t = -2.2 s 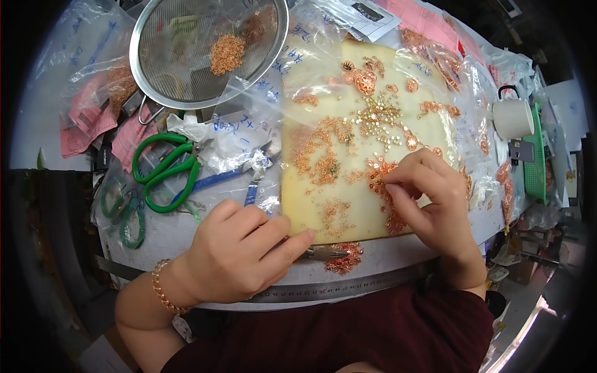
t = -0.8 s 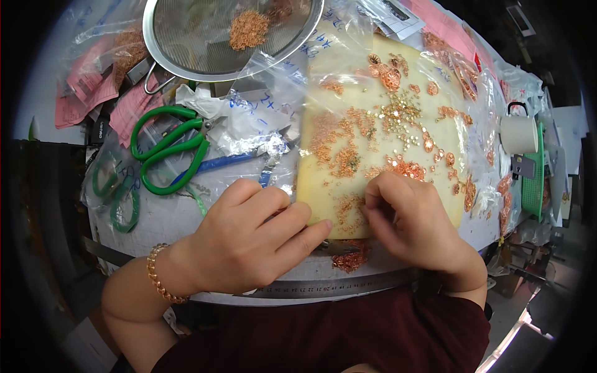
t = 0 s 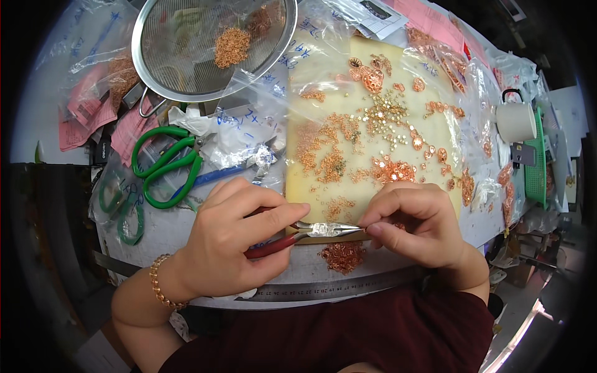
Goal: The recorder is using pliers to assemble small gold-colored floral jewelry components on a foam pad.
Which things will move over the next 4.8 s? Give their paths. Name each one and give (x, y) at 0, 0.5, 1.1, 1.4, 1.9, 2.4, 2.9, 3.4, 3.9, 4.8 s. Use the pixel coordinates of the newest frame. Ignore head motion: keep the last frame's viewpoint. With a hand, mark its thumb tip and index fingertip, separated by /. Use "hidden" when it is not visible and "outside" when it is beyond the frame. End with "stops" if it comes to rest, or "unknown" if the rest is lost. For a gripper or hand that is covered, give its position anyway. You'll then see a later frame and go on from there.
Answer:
red-handled needle-nose pliers: (315, 230) (316, 235) (323, 258) (323, 257) (322, 253) (323, 251) (315, 229) (316, 232) (314, 233) (322, 252)
left hand: (278, 240)/(303, 210) (272, 243)/(299, 209) (281, 257)/(309, 235) (283, 258)/(310, 235) (285, 253)/(311, 230) (278, 253)/(312, 232) (278, 238)/(302, 209) (279, 243)/(303, 211) (271, 243)/(299, 211) (284, 253)/(310, 228)
right hand: (370, 229)/(361, 226) (366, 227)/(359, 226) (397, 184)/(389, 175) (390, 191)/(383, 185) (366, 220)/(362, 214) (365, 214)/(361, 208) (371, 228)/(364, 227) (369, 229)/(362, 228) (362, 229)/(357, 228) (369, 206)/(368, 202)

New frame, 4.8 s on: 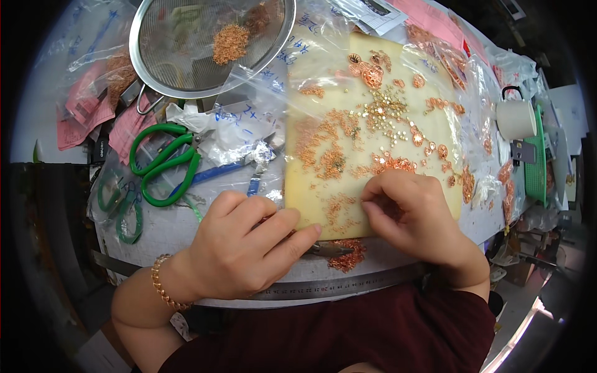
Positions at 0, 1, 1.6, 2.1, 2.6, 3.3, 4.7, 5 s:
red-handled needle-nose pliers: (323, 249) (314, 224) (315, 228) (315, 231) (323, 254) (325, 256) (317, 227) (317, 227)
left hand: (284, 250)/(311, 225) (278, 236)/(301, 203) (278, 239)/(303, 205) (270, 241)/(297, 207) (281, 254)/(309, 231) (283, 254)/(311, 232) (278, 238)/(302, 207) (279, 238)/(303, 206)
right hand: (369, 202)/(369, 199) (371, 222)/(363, 218) (368, 226)/(361, 220) (362, 223)/(356, 222) (403, 193)/(399, 185) (363, 214)/(362, 208) (371, 226)/(361, 224) (369, 226)/(361, 224)

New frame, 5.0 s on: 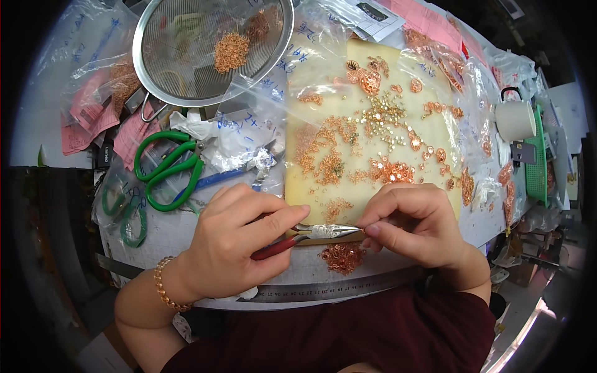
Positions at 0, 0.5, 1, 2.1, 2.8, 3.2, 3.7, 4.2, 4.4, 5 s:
red-handled needle-nose pliers: (316, 231) (314, 237) (321, 263) (325, 250) (316, 231) (314, 236) (315, 236) (324, 263) (322, 263) (323, 256)
left hand: (279, 243)/(303, 211) (275, 247)/(301, 211) (283, 262)/(310, 241) (284, 249)/(308, 227) (279, 241)/(303, 210) (273, 247)/(298, 211) (275, 248)/(300, 209) (282, 261)/(310, 240) (280, 262)/(308, 241) (286, 255)/(311, 234)
right hand: (368, 230)/(359, 228) (366, 231)/(359, 228) (391, 209)/(390, 204) (365, 213)/(358, 207) unknown

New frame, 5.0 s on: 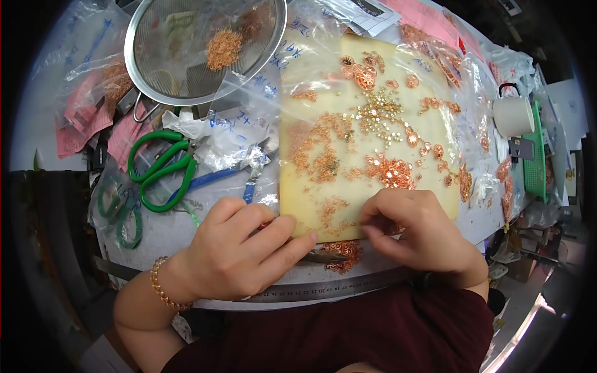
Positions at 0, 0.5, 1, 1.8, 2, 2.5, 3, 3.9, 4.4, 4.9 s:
red-handled needle-nose pliers: (319, 256) (320, 256) (319, 256) (313, 234) (313, 235) (312, 239) (317, 257) (318, 253) stops
left hand: (281, 255)/(307, 233) (278, 259)/(309, 236) (284, 257)/(308, 231) (274, 244)/(299, 213) (275, 245)/(300, 213) (269, 250)/(295, 213) (276, 258)/(303, 236) (279, 255)/(307, 232) (279, 255)/(308, 231) (283, 251)/(307, 228)
right hand: (372, 228)/(369, 224) (370, 224)/(366, 221) (368, 219)/(362, 217) (367, 233)/(359, 229) (366, 233)/(359, 229) (364, 229)/(355, 227) (399, 225)/(398, 221) (365, 220)/(362, 215) (359, 214)/(358, 209) (362, 222)/(361, 216)

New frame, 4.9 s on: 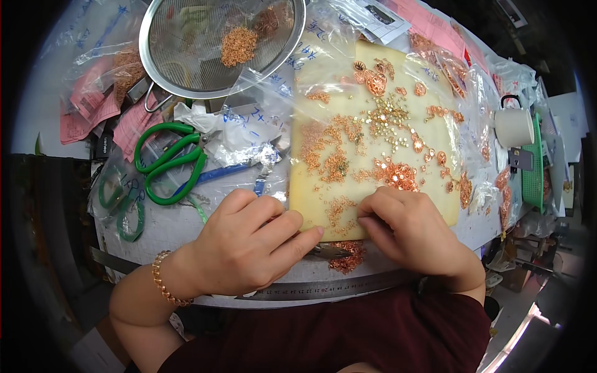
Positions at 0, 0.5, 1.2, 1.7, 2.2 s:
red-handled needle-nose pliers: (324, 251) (322, 237) (320, 231) (318, 236) (319, 247)
left hand: (289, 250)/(314, 227) (284, 244)/(311, 217) (280, 240)/(307, 207) (276, 242)/(305, 210) (277, 251)/(306, 222)
right hand: (366, 223)/(366, 218) (373, 229)/(368, 227) (377, 230)/(365, 226) (373, 231)/(362, 232) (382, 230)/(382, 218)

